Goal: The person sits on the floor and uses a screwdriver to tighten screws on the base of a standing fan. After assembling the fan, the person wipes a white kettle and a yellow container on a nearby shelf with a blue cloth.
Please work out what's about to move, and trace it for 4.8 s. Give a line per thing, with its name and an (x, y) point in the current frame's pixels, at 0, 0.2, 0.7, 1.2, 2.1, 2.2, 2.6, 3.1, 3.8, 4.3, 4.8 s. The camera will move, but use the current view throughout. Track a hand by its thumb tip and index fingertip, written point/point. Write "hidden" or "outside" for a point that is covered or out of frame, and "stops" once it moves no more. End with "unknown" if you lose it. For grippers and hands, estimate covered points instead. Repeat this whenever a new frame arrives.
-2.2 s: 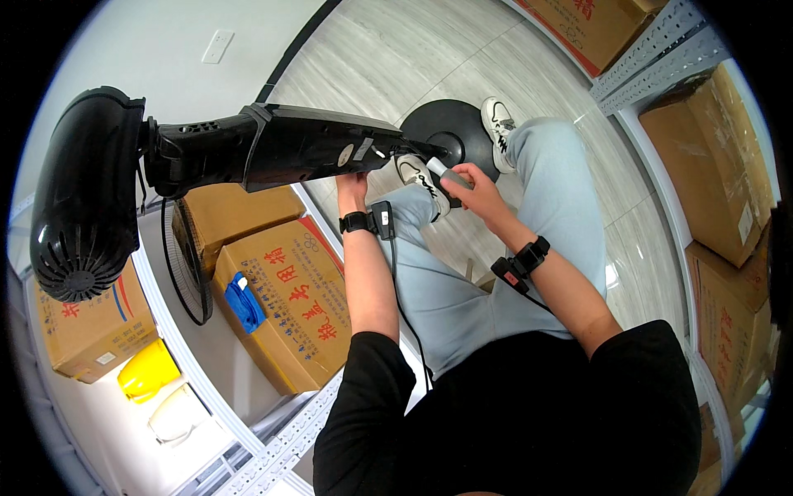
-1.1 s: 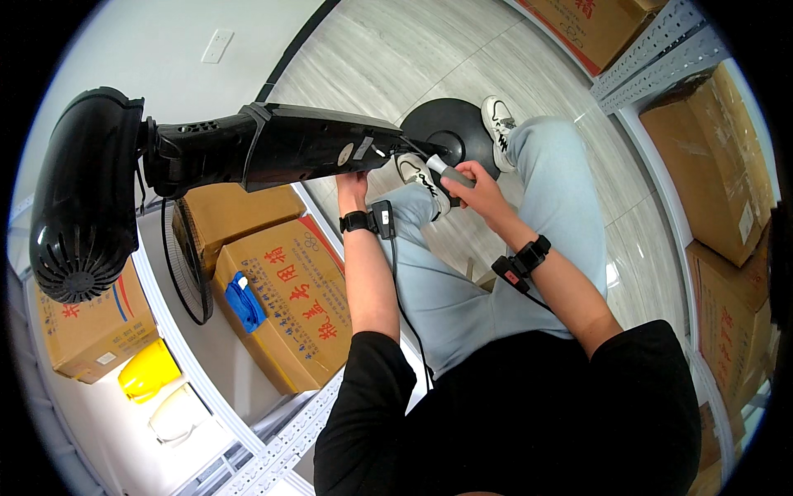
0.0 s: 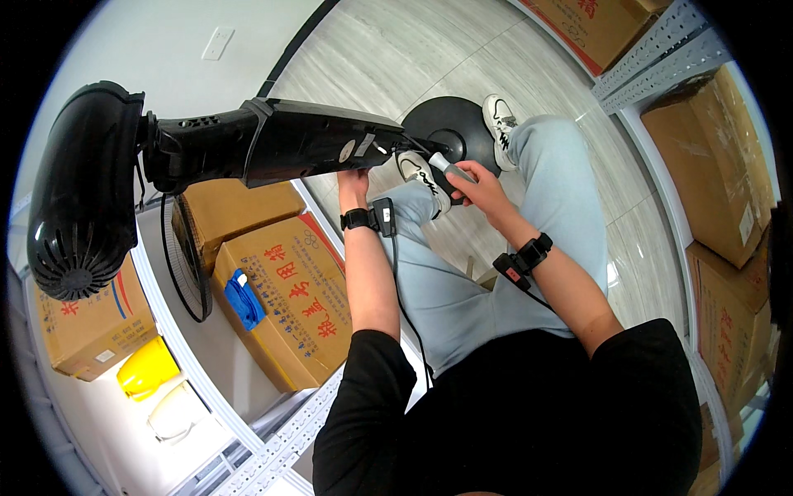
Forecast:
gray and white screwdriver: (440, 162) (439, 162) (453, 168) (437, 192) (444, 184) (444, 183) (444, 184) (438, 198) (422, 161) (349, 140) (324, 141)
left hand: (338, 147)/(347, 138) (341, 147)/(348, 138) (365, 157)/(368, 149) (373, 168)/(387, 168) (380, 168)/(386, 157) (379, 169)/(385, 156) (380, 170)/(386, 160) (376, 179)/(385, 173) (304, 126)/(319, 119) (276, 101)/(285, 90) (273, 98)/(282, 86)
right hand: (449, 177)/(452, 170) (448, 178)/(450, 171) (465, 184)/(469, 171) (454, 210)/(456, 189) (460, 203)/(465, 183) (459, 201)/(465, 181) (458, 201)/(464, 181) (459, 215)/(460, 187) (440, 194)/(447, 162) (392, 168)/(387, 126) (364, 167)/(357, 125)

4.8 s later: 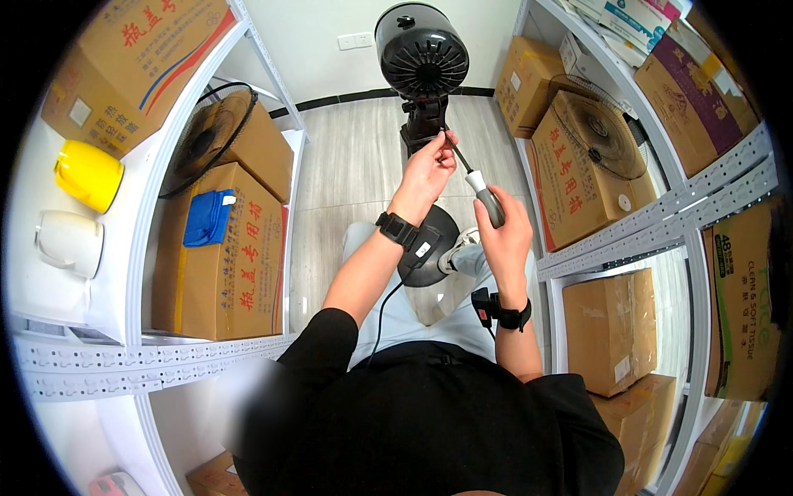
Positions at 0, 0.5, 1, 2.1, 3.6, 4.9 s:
gray and white screwdriver: (476, 181) (467, 171) (464, 172) (467, 172) (467, 171) (467, 223)
left hand: (442, 134)/(449, 134) (446, 143)/(455, 141) (452, 142)/(456, 146) (452, 146)/(461, 145) (431, 161)/(435, 152) (419, 168)/(425, 163)
right hand: (481, 204)/(494, 189) (474, 196)/(490, 177) (470, 199)/(488, 180) (478, 191)/(484, 185) (472, 194)/(487, 182) (479, 247)/(491, 230)

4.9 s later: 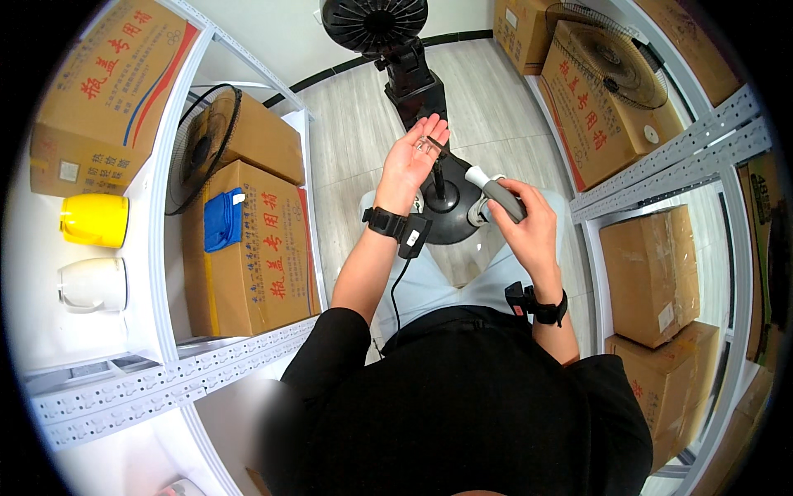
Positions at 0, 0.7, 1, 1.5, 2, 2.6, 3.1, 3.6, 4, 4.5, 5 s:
gray and white screwdriver: (477, 177) (478, 173) (478, 173) (476, 180) (481, 173) (483, 169) (482, 176) (479, 179) (479, 172) (472, 165) (455, 141)
handful of small screws: (423, 146) (426, 148) (426, 147) (424, 149) (422, 148) (419, 149) (421, 152) (424, 147) (421, 149) (418, 135) (410, 117)
left hand: (418, 125)/(424, 119) (423, 123)/(430, 119) (421, 122)/(429, 120) (424, 127)/(426, 117) (425, 127)/(429, 118) (422, 124)/(425, 120) (423, 128)/(427, 122) (419, 126)/(424, 123) (421, 125)/(427, 121) (416, 110)/(424, 106) (407, 96)/(417, 89)
right hand: (495, 202)/(505, 182) (495, 200)/(505, 181) (497, 201)/(507, 180) (496, 205)/(506, 185) (500, 200)/(510, 181) (502, 199)/(513, 180) (501, 203)/(511, 182) (501, 204)/(510, 185) (499, 200)/(509, 180) (490, 194)/(502, 175) (470, 173)/(482, 158)

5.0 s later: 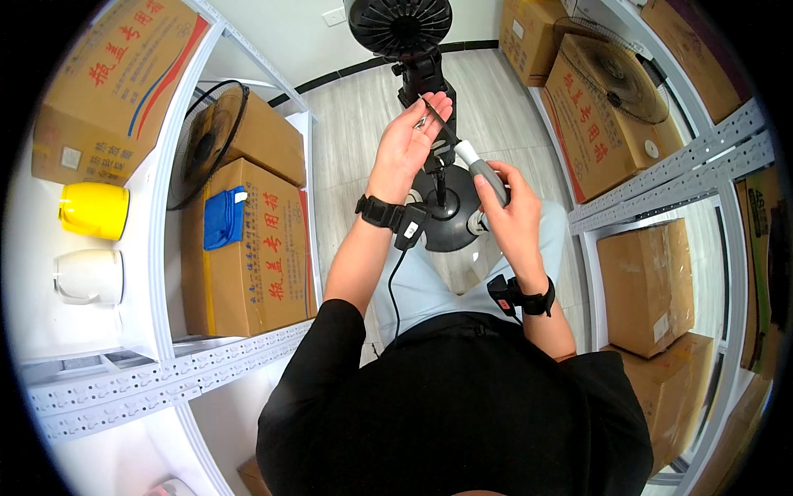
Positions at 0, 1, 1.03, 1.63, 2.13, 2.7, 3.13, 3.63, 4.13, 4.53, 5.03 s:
gray and white screwdriver: (465, 150) (453, 140) (453, 140) (452, 139) (451, 140) (448, 138) (449, 138) (449, 137) (447, 137) (449, 137) (468, 150)
handful of small screws: (420, 124) (426, 134) (425, 134) hidden hidden hidden hidden (423, 131) (422, 131) (421, 132) (421, 142)
left hand: (419, 103)/(428, 96) (427, 105)/(438, 105) (427, 105)/(438, 105) (429, 107)/(437, 106) (425, 110)/(435, 107) (425, 106)/(435, 106) (427, 106)/(435, 104) (426, 103)/(434, 103) (426, 104)/(434, 105) (423, 107)/(433, 104) (420, 129)/(427, 120)
right hand: (479, 181)/(490, 168) (472, 162)/(470, 156) (475, 160)/(467, 158) (464, 166)/(480, 140) (464, 164)/(487, 136) (464, 161)/(467, 150) (462, 161)/(456, 155) (475, 155)/(459, 150) (468, 158)/(460, 152) (457, 163)/(461, 155) (480, 181)/(487, 167)

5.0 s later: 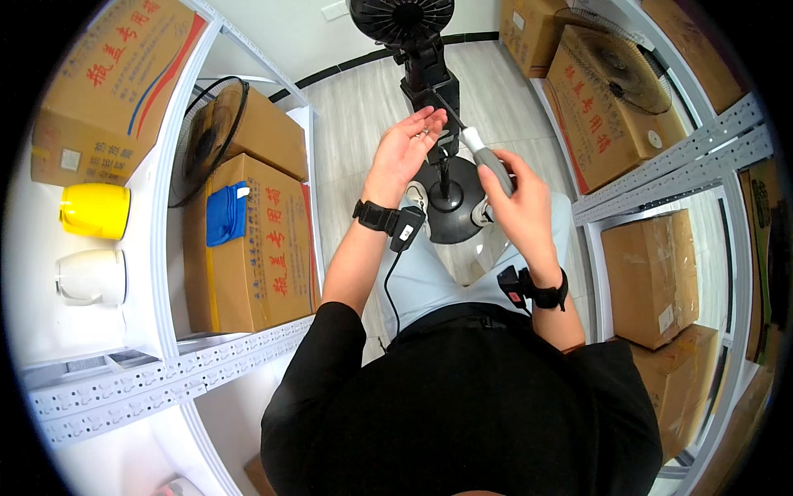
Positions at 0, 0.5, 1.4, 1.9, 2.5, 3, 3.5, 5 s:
gray and white screwdriver: (472, 139) (479, 188) (477, 195) (472, 199) (454, 194) (448, 185) stops
left hand: (422, 119)/(430, 111) (426, 136)/(435, 147) (430, 161)/(436, 155) (429, 163)/(434, 158) (426, 152)/(431, 152) (432, 157)/(437, 156) stops
right hand: (484, 170)/(492, 156) (495, 210)/(500, 199) (491, 214)/(495, 206) (485, 218)/(489, 207) (459, 213)/(464, 204) (459, 197)/(454, 195) (454, 197)/(455, 196) (461, 194)/(457, 197)

